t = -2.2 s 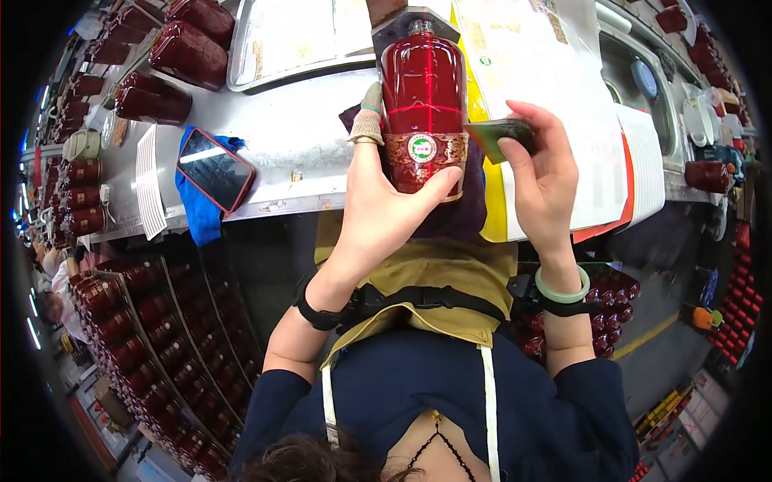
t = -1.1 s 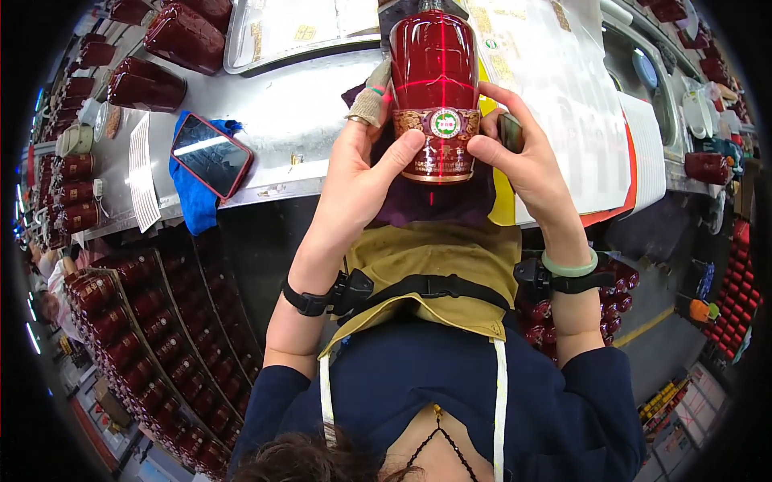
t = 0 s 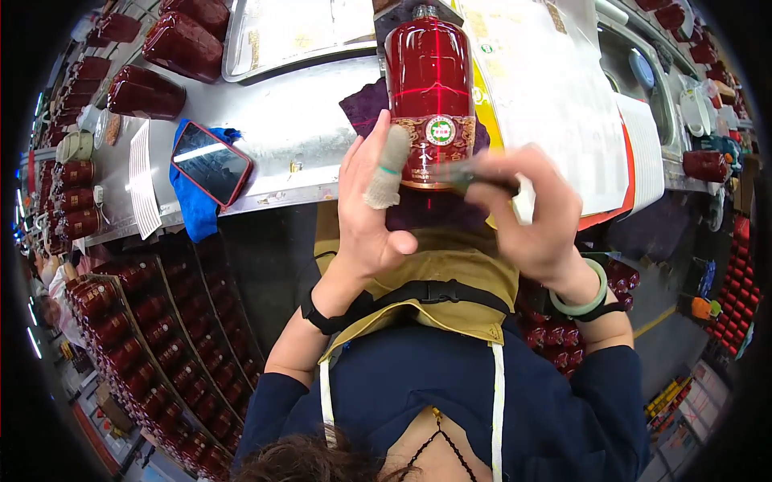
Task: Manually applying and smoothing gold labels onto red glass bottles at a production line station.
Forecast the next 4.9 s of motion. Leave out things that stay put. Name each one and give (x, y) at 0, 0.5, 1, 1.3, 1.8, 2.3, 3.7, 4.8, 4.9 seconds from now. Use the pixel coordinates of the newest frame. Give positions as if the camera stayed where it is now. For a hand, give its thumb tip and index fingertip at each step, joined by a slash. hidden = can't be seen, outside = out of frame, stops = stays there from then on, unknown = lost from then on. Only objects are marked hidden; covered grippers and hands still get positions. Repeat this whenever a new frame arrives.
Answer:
dark green scraper card: (476, 177) (498, 139) (510, 131) (511, 130) (462, 203) (469, 148) (484, 159) (438, 50) (441, 51)
left hand: (444, 254)/(412, 130) (411, 186)/(391, 142) (446, 199)/(444, 149) (453, 190)/(467, 155) (418, 192)/(389, 140) (420, 178)/(382, 113) (411, 112)/(391, 70) (441, 181)/(375, 100) (440, 182)/(372, 101)
right hand: (476, 182)/(473, 155) (501, 134)/(510, 112) (518, 126)/(522, 106) (520, 125)/(527, 100) (487, 210)/(473, 202) (481, 175)/(464, 161) (490, 143)/(493, 123) (434, 115)/(419, 81) (427, 119)/(408, 88)

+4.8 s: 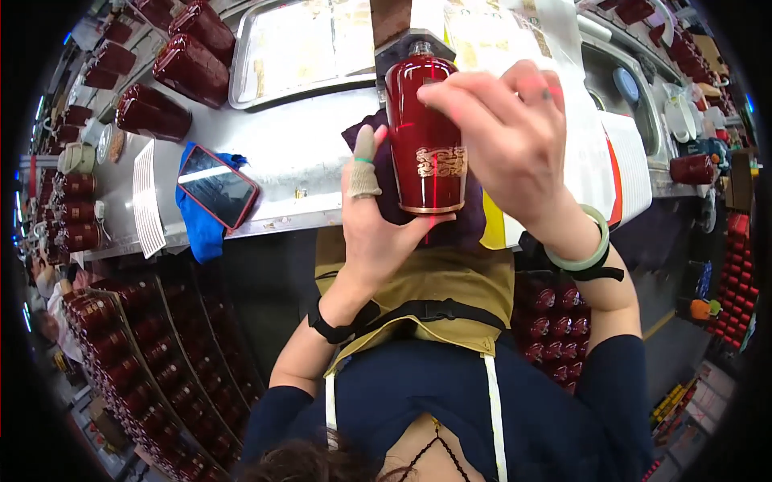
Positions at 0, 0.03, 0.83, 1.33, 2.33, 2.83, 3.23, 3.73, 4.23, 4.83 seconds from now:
dark green scraper card: (434, 87) (437, 87) (491, 99) (399, 170) (407, 208) (437, 142) (505, 112) (437, 154) (490, 141) (508, 162)
left hand: (437, 205)/(376, 131) (436, 206)/(373, 132) (428, 206)/(432, 157) (431, 202)/(374, 132) (427, 198)/(386, 133) (431, 202)/(394, 135) (430, 212)/(451, 172) (431, 209)/(390, 140) (424, 204)/(406, 147) (415, 209)/(436, 191)
right hand: (431, 146)/(418, 116) (425, 150)/(408, 123) (496, 123)/(492, 108) (439, 176)/(417, 168) (455, 169)/(440, 163) (461, 166)/(450, 159) (502, 136)/(512, 118) (461, 168)/(452, 166) (492, 163)/(494, 149) (504, 173)/(511, 158)

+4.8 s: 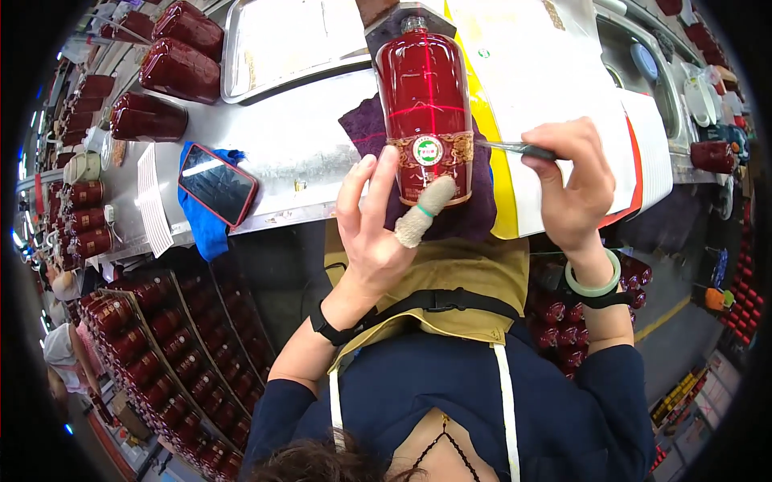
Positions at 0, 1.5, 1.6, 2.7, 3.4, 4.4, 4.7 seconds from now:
dark green scraper card: (519, 148) (447, 175) (428, 208) (546, 117) (462, 81) (541, 100) (527, 94)
left hand: (419, 198)/(440, 180) (412, 192)/(379, 139) (416, 194)/(382, 138) (428, 182)/(462, 132) (424, 192)/(397, 130) (425, 193)/(414, 130) (429, 182)/(459, 139)
right hand: (514, 160)/(522, 145) (462, 197)/(442, 188) (463, 197)/(443, 186) (538, 125)/(552, 108) (477, 112)/(468, 94) (528, 117)/(538, 96) (521, 105)/(533, 85)

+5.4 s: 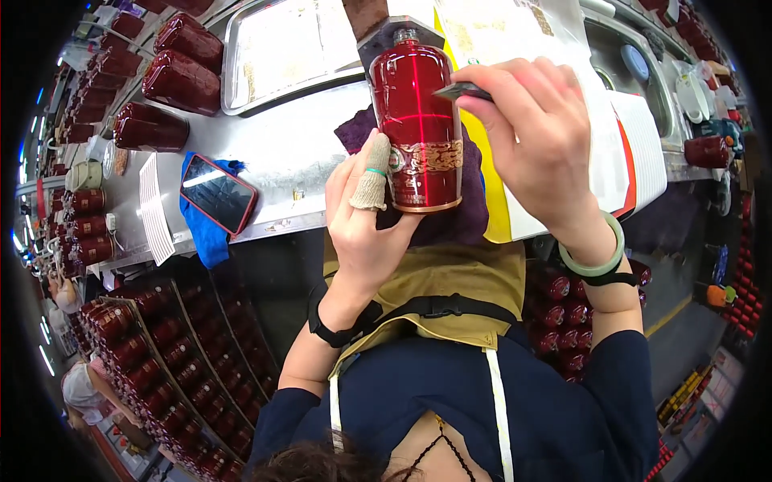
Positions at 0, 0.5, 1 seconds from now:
dark green scraper card: (461, 92) (409, 232) (480, 160)
right hand: (455, 116)/(457, 96) (446, 206)/(431, 196) (483, 141)/(492, 127)

